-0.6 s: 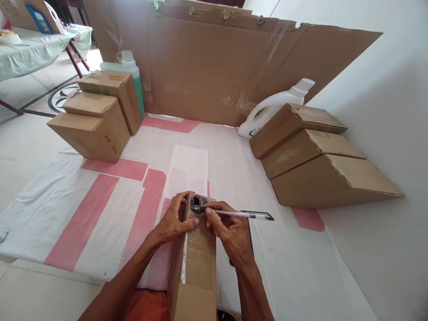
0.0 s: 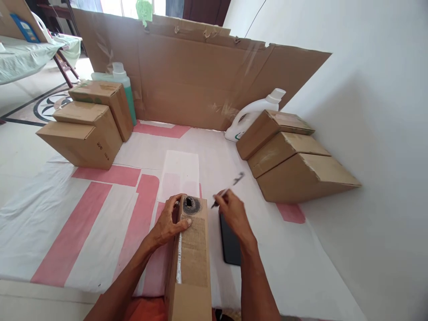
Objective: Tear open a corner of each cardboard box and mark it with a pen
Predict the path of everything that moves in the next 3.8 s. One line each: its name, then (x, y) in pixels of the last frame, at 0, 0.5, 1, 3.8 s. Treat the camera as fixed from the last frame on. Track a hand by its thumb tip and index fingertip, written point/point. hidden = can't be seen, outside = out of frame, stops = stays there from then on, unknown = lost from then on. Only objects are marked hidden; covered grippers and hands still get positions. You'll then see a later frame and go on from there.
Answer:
long cardboard box with white label: (191, 257) (189, 263) (187, 264) (185, 270)
black and clear pen: (227, 189) (207, 208) stops
black smartphone: (231, 241) (229, 238) (230, 244) (235, 282)
right hand: (215, 194)/(217, 199) (218, 222)/(225, 223) (225, 240)/(225, 238) (256, 251)/(209, 238)

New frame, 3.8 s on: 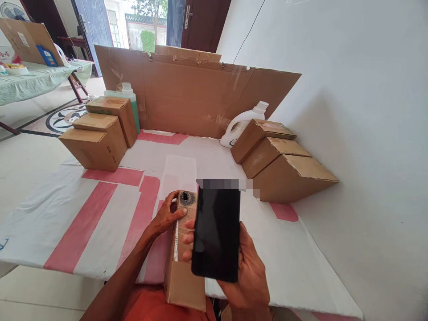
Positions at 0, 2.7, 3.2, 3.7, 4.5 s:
long cardboard box with white label: (183, 253) (327, 207) hidden hidden (302, 199)
flat cardboard box with printed text: (88, 150) (88, 150) (88, 150) (127, 175) (161, 208)
black smartphone: (217, 232) (229, 232) stops
left hand: (187, 209)/(186, 193) (227, 196)/(223, 185) (68, 157)/(62, 158) (112, 198)/(110, 188) (130, 243)/(128, 203)
right hand: (237, 219)/(201, 213) (274, 201)/(301, 204) (137, 180)/(148, 167) unknown

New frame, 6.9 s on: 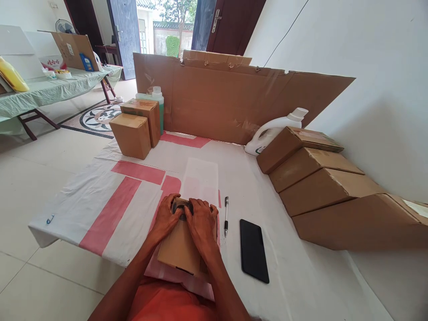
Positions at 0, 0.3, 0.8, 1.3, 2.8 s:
black and clear pen: (226, 216) (226, 216) (226, 216) (227, 210) (214, 181)
left hand: (178, 209)/(181, 197) (179, 208)/(179, 194) (177, 216)/(171, 198) (177, 222)/(171, 200) (177, 226)/(172, 202)
right hand: (189, 205)/(186, 203) (195, 202)/(194, 196) (245, 221)/(243, 226) (225, 218)/(227, 223) (207, 183)/(206, 187)

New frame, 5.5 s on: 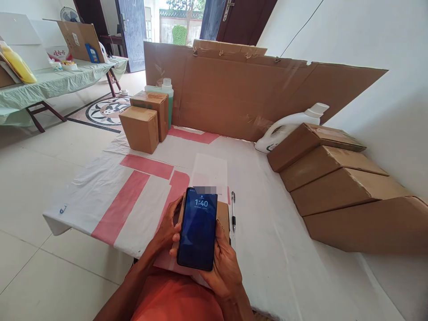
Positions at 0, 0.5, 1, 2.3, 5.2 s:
flat cardboard box with printed text: hidden hidden (189, 227) (421, 257) (421, 257)
cardboard box with clear tape: (140, 128) (140, 128) (140, 128) (140, 128) (155, 149)
black smartphone: (198, 228) (212, 232) (228, 237) (300, 244) (300, 244)

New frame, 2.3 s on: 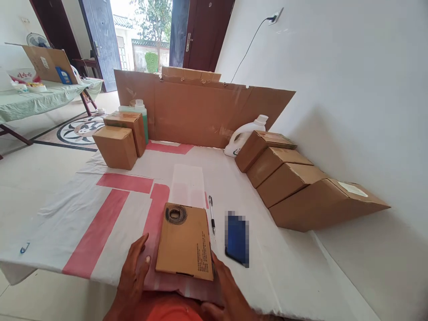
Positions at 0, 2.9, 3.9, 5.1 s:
cardboard box with clear tape: (116, 147) (129, 164) (180, 212) (191, 198)
left hand: (147, 256)/(147, 238) (128, 193)/(124, 188) (163, 259)/(153, 226) (182, 219)/(175, 187)
right hand: (210, 297)/(208, 251) (146, 187)/(150, 176) (195, 233)/(193, 226) unknown

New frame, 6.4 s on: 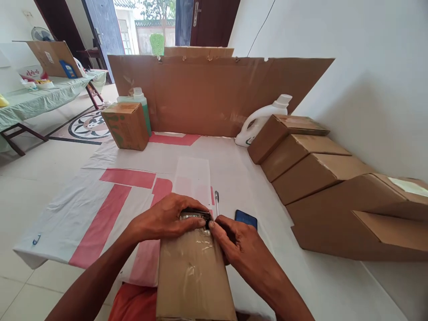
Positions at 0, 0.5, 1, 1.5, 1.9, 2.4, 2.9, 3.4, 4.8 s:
cardboard box with clear tape: (193, 272) (196, 276) (183, 271) (203, 267) (200, 268) (201, 270) (202, 271) (200, 268) (210, 255)
black and clear pen: (217, 202) (217, 202) (217, 202) (218, 205) (278, 218) (259, 217) (260, 219) (217, 206) (224, 225)
black smartphone: (246, 223) (246, 223) (246, 223) (246, 223) (246, 223) (246, 223) (246, 223) (246, 223) (273, 231)
left hand: (203, 222)/(213, 218) (206, 218)/(207, 221) (194, 217)/(192, 224) (208, 294)/(193, 201) outside/(192, 211) outside/(194, 213) outside/(196, 214) outside/(195, 216) (207, 307)/(205, 211)
right hand: (210, 222)/(219, 245) (212, 221)/(220, 244) (212, 230)/(204, 251) (219, 221)/(220, 226) (235, 210)/(235, 214) (210, 215)/(208, 220) (216, 227)/(218, 237) (217, 226)/(218, 226) (256, 232)/(242, 229)

